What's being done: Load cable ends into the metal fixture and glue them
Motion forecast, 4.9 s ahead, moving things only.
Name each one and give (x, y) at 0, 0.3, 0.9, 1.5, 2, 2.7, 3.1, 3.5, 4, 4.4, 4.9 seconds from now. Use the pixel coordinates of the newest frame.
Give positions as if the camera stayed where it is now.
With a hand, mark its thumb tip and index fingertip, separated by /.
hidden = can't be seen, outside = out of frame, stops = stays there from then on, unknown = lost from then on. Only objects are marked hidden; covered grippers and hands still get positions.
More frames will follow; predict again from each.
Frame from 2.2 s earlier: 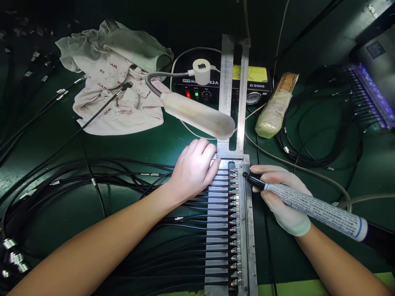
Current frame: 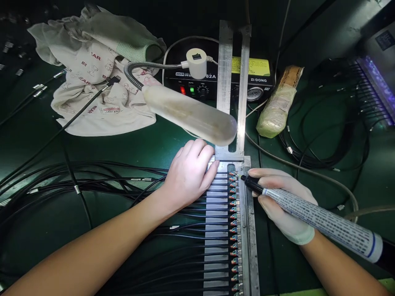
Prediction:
glue dispenser pen with printed barrel: (316, 216) (317, 216) (318, 218) (319, 218) (320, 220) (316, 218) (319, 220) (320, 220) (322, 222) stops
right hand: (257, 195)/(259, 184) (259, 195)/(262, 183) (258, 196)/(261, 187) (258, 195)/(259, 186) (259, 197)/(261, 188) (257, 195)/(259, 185) (258, 197)/(261, 188) (259, 198)/(261, 189) (260, 199)/(261, 189) stops

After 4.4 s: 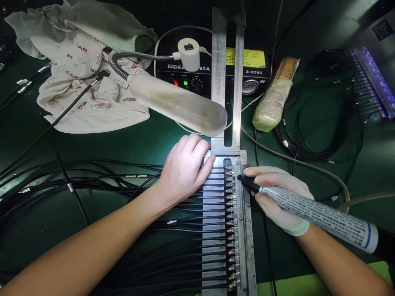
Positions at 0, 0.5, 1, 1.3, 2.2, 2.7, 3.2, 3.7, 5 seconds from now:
right hand: (253, 192)/(255, 182) (254, 195)/(257, 185) (253, 192)/(255, 182) (253, 191)/(255, 181) (255, 198)/(256, 189) stops

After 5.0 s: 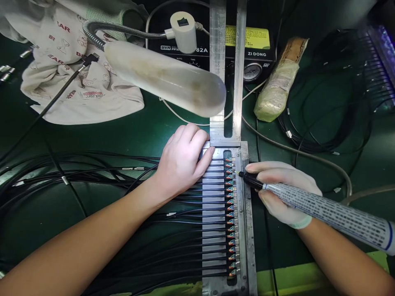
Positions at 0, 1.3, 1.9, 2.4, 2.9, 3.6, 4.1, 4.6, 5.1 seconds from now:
glue dispenser pen with printed barrel: (318, 206) (328, 223) (323, 220) (323, 220) (322, 220) (321, 215) (322, 217) (324, 220) (325, 221)
right hand: (256, 190)/(258, 180) (259, 204)/(264, 193) (256, 202)/(258, 190) (256, 204)/(259, 193) (258, 200)/(259, 192) (254, 197)/(258, 188) (255, 197)/(259, 187) (256, 201)/(259, 190) (257, 202)/(260, 191)

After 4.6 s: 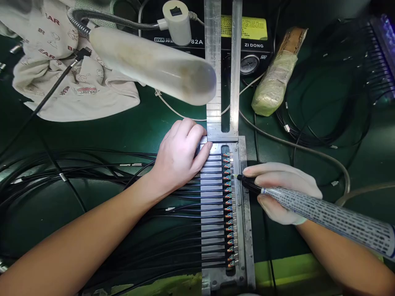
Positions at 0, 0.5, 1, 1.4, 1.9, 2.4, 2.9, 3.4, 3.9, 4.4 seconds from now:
glue dispenser pen with printed barrel: (318, 210) (320, 211) (349, 257) (321, 232) (319, 231) (322, 234) (322, 234) (320, 229) (319, 228) (319, 231)
right hand: (253, 194)/(255, 183) (253, 195)/(256, 184) (269, 220)/(277, 207) (253, 205)/(255, 195) (253, 204)/(255, 193) (252, 204)/(255, 196) (252, 205)/(256, 195) (252, 204)/(255, 192) (252, 202)/(255, 192) (251, 205)/(255, 195)

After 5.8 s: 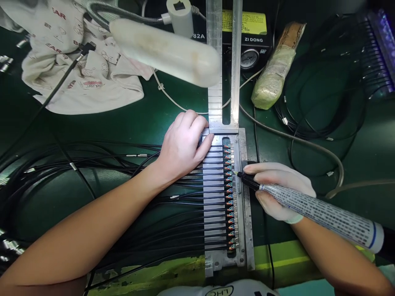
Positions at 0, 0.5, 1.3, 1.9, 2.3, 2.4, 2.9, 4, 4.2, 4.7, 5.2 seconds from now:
glue dispenser pen with printed barrel: (315, 208) (323, 214) (320, 215) (319, 217) (319, 217) (319, 217) (317, 213) (320, 222) stops
right hand: (252, 190)/(255, 179) (256, 192)/(258, 184) (255, 194)/(257, 184) (255, 196)/(257, 186) (254, 196)/(257, 186) (255, 196)/(258, 187) (254, 194)/(257, 185) (255, 202)/(258, 192) stops

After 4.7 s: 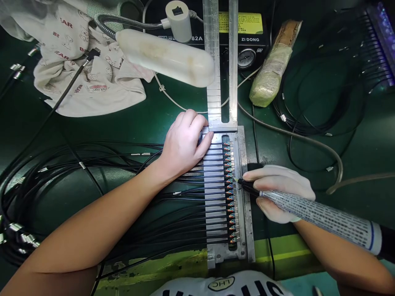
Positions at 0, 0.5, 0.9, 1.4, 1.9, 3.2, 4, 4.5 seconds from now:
glue dispenser pen with printed barrel: (314, 213) (313, 213) (312, 210) (318, 216) (315, 220) (313, 219) (321, 230) (316, 226)
right hand: (254, 196)/(254, 190) (253, 196)/(254, 188) (252, 193)/(254, 184) (255, 200)/(258, 189) (253, 201)/(254, 194) (253, 203)/(254, 194) (256, 212)/(258, 202) (253, 211)/(254, 201)

